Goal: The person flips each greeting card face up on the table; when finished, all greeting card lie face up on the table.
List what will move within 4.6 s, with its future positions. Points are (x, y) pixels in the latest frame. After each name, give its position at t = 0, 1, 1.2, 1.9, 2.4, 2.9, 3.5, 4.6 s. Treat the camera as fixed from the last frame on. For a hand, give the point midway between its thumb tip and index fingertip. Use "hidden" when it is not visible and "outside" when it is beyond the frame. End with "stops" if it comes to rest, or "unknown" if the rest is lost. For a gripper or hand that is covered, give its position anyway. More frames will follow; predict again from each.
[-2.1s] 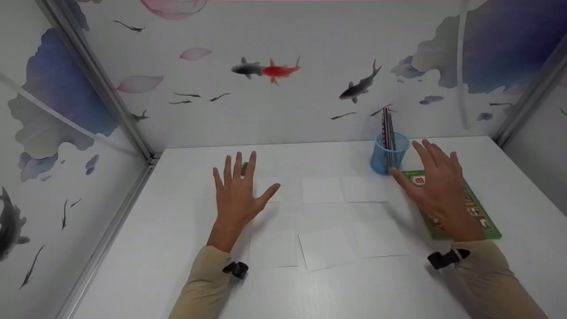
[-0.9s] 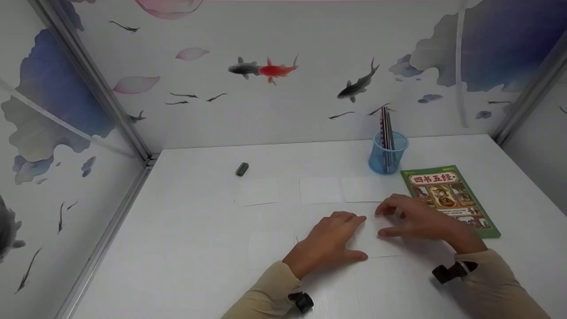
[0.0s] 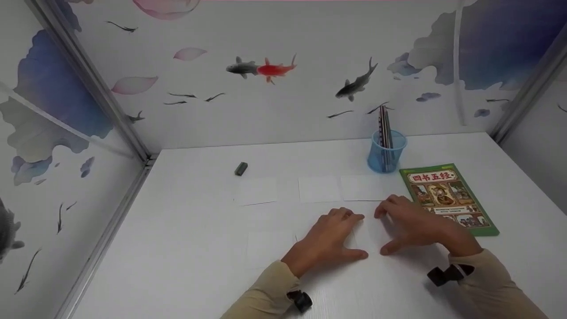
pink carnation greeting card: (376, 237) (370, 216) (373, 223) (383, 234) hidden hidden (383, 234) (383, 234)
greeting card lettered 桃李满天下: (325, 246) (325, 246) (325, 246) (325, 246) (325, 246) (323, 237) (323, 211) (322, 231)
left hand: (368, 234) (357, 209) (358, 213) (348, 237) (318, 237) (321, 239) (328, 210) (323, 210)
right hand: (379, 235) (373, 222) (367, 227) (374, 221) (332, 234) (335, 235) (331, 199) (330, 216)

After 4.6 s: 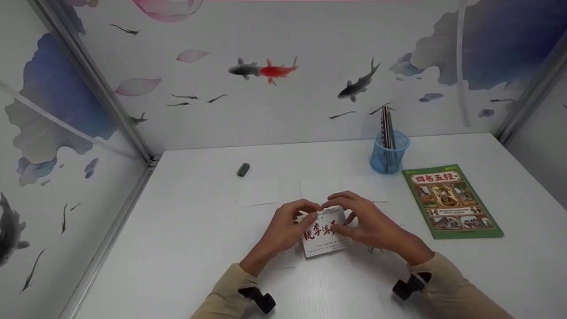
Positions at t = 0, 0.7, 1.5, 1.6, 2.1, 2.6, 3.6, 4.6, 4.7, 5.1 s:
plum blossom greeting card: (273, 251) (273, 251) (273, 251) (273, 251) (275, 248) (276, 238) (286, 222) (269, 236) stops
left hand: (325, 212) (320, 233) (284, 246) (279, 246) (275, 249) (276, 239) (282, 214) (272, 229) (270, 232) (269, 236)
right hand: (332, 217) (336, 232) (313, 233) (306, 235) (289, 248) (287, 234) (294, 207) (284, 244) stops

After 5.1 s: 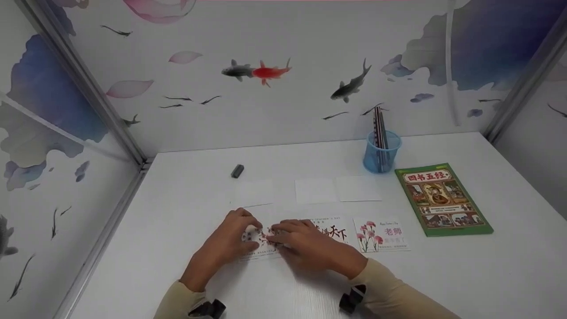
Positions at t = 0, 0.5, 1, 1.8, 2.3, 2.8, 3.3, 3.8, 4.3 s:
left hand: (265, 236) (290, 219) (337, 207) (351, 199) (359, 194) (354, 178) (359, 188) (362, 191) (353, 194)
right hand: (278, 243) (305, 220) (361, 196) (368, 195) (371, 186) (357, 181) (362, 178) (374, 179) (377, 184)

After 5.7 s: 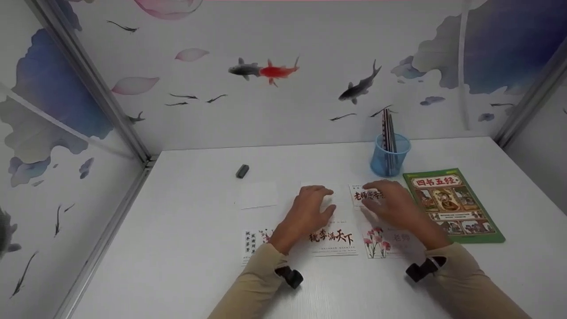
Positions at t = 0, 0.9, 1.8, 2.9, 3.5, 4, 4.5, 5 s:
greeting card lettered 师恩难忘: (322, 193) (321, 191) (327, 183) (319, 186) (321, 197) stops
left hand: (337, 200) (315, 197) (325, 188) (316, 194) (315, 204) (317, 206) (284, 192) (250, 198)
right hand: (366, 195) (337, 190) (335, 177) (335, 194) (334, 206) (335, 209) (320, 199) (288, 207)

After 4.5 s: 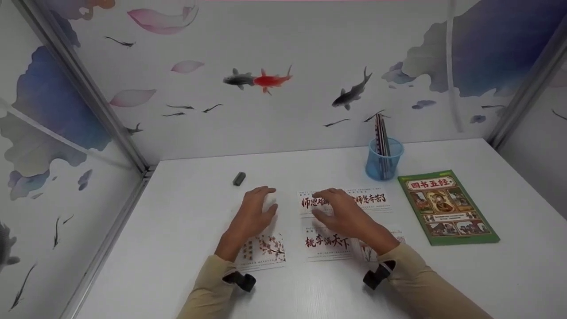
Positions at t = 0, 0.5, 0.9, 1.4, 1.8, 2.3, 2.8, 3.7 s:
sunflower greeting card: (255, 200) (255, 200) (255, 200) (261, 199) (266, 197) (265, 189) (257, 183) (261, 196)
left hand: (281, 198) (247, 205) (256, 202) (264, 199) (269, 196) (272, 188) (253, 174) (260, 191)
right hand: (316, 204) (285, 213) (275, 214) (275, 215) (280, 202) (277, 194) (282, 196) (278, 204)

